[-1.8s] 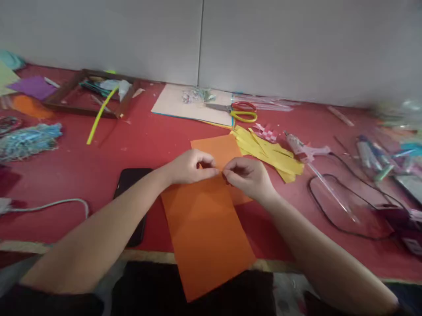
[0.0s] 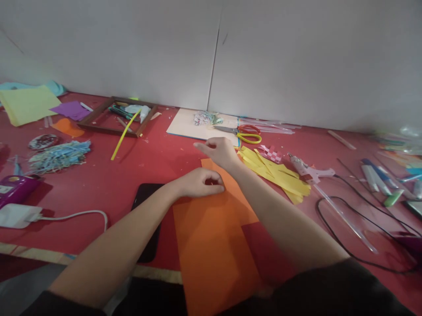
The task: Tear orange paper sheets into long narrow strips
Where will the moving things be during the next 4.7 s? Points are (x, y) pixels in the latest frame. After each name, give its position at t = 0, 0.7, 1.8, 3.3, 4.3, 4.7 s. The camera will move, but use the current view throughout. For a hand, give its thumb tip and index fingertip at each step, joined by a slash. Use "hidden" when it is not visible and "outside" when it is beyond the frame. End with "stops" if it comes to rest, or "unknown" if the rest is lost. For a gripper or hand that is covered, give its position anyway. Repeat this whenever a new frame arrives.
orange paper sheet: (214, 248) (234, 179) (221, 190) (220, 180) stops
left hand: (223, 190)/(220, 193) (211, 156)/(205, 157) (210, 164)/(215, 164) (207, 164)/(205, 156) stops
right hand: (194, 145)/(203, 153) (263, 166)/(261, 161) (237, 198)/(224, 189) (251, 174)/(249, 173) (267, 178)/(266, 176) (266, 179)/(265, 175)

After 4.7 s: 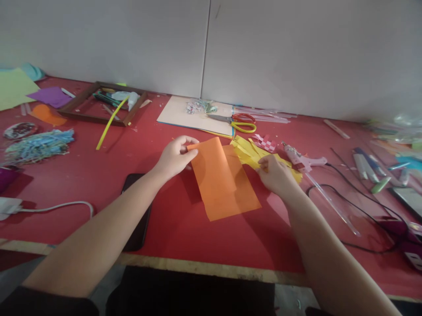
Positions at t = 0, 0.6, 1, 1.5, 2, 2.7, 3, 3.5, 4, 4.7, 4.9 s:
orange paper sheet: (213, 169) (207, 174) (214, 171) (214, 171) (223, 165) (228, 177) (234, 177) (221, 177) (215, 177) (215, 172) (215, 172)
yellow paper strip: (264, 161) (220, 178) (259, 148) (272, 165) (276, 168) stops
left hand: (197, 153)/(197, 146) (200, 153)/(199, 145) (200, 152)/(199, 145) (201, 152)/(198, 145) (207, 153)/(193, 143) (206, 161)/(197, 142) (213, 188)/(216, 161) (207, 186)/(215, 167) (198, 165)/(203, 150) (207, 176)/(208, 149) (206, 174)/(208, 151)
right hand: (259, 168)/(258, 164) (214, 178)/(227, 190) (259, 154)/(259, 159) (269, 153)/(274, 161) (235, 167)/(236, 152) (240, 165)/(243, 160) (244, 161)/(246, 153) (225, 179)/(214, 169) (221, 190)/(208, 176) (218, 200)/(207, 176) (217, 202)/(207, 178)

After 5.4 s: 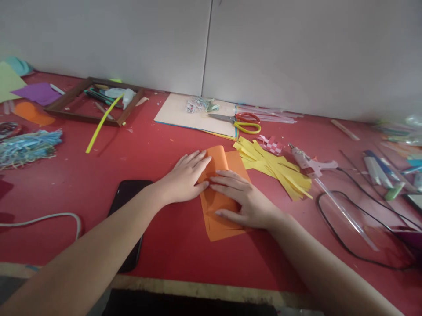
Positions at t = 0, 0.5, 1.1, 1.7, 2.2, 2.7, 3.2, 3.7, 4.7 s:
left hand: (208, 181)/(210, 158) (210, 180)/(209, 157) (211, 180)/(210, 150) (212, 201)/(214, 156) (212, 203)/(213, 149) (212, 197)/(209, 154) (211, 197)/(211, 162) (219, 198)/(215, 161) (218, 194)/(221, 166)
right hand: (217, 211)/(208, 184) (225, 210)/(218, 183) (217, 221)/(210, 184) stops

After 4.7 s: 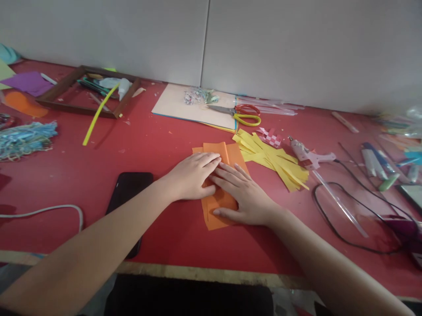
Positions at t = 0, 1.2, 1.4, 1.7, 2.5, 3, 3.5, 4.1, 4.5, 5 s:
orange paper sheet: (217, 178) (220, 179) (221, 180) (220, 180) (220, 181) (222, 194) (235, 218) (235, 231) (232, 232) (201, 222)
left hand: (218, 186)/(220, 159) (224, 196)/(221, 160) (224, 196)/(222, 161) (224, 197)/(220, 161) (224, 196)/(222, 154) (222, 158)/(213, 134) (220, 173)/(215, 171) (223, 177)/(219, 179) (222, 178)/(219, 180) (219, 163)/(213, 166)
right hand: (214, 212)/(208, 178) (225, 155)/(224, 142) (228, 171)/(226, 148) (233, 197)/(228, 169) (222, 156)/(234, 164) (225, 168)/(227, 165) (229, 168)/(230, 172) (226, 176)/(226, 180) (226, 180)/(226, 181) (228, 179)/(230, 180)

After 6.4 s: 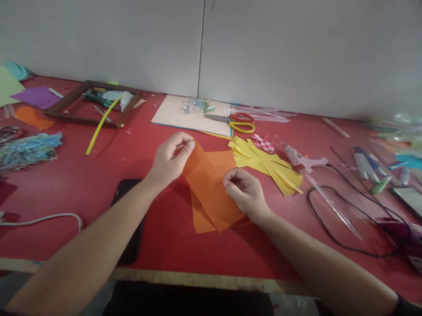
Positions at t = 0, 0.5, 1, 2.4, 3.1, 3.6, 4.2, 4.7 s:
orange paper sheet: (212, 189) (199, 164) (200, 173) (242, 231) (230, 212) (214, 247) (218, 252) (217, 252)
left hand: (194, 143)/(191, 150) (156, 124)/(156, 131) (194, 148)/(188, 143) (213, 183)/(202, 175) (214, 172)/(208, 171) (212, 186)/(216, 185) (217, 192)/(212, 190) (214, 192)/(211, 192)
right hand: (224, 183)/(226, 185) (237, 176)/(237, 177) (254, 161)/(243, 154) (227, 193)/(212, 178) (229, 178)/(229, 178) (221, 183)/(222, 178) (216, 186)/(219, 188) (215, 189)/(217, 192)

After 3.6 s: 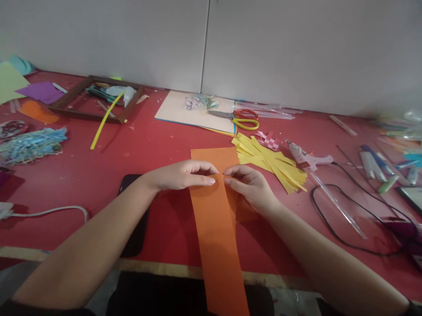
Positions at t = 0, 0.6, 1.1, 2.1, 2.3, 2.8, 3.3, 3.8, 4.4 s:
orange paper sheet: (218, 241) (222, 247) (220, 246) (222, 244) (218, 240) (226, 230) (225, 229) (221, 204) (223, 196)
left hand: (216, 182)/(220, 182) (221, 187)/(215, 186) (218, 187)/(214, 189) (220, 182)/(213, 185) (220, 177)/(212, 182) (218, 167)/(211, 171) (220, 165)/(211, 170) (215, 160)/(207, 133) (214, 167)/(217, 163)
right hand: (224, 179)/(226, 174) (220, 182)/(222, 184) (219, 185)/(220, 188) (220, 182)/(223, 186) (225, 178)/(226, 182) (229, 170)/(230, 175) (230, 169)/(231, 173) (237, 161)/(234, 161) (240, 159)/(241, 164)

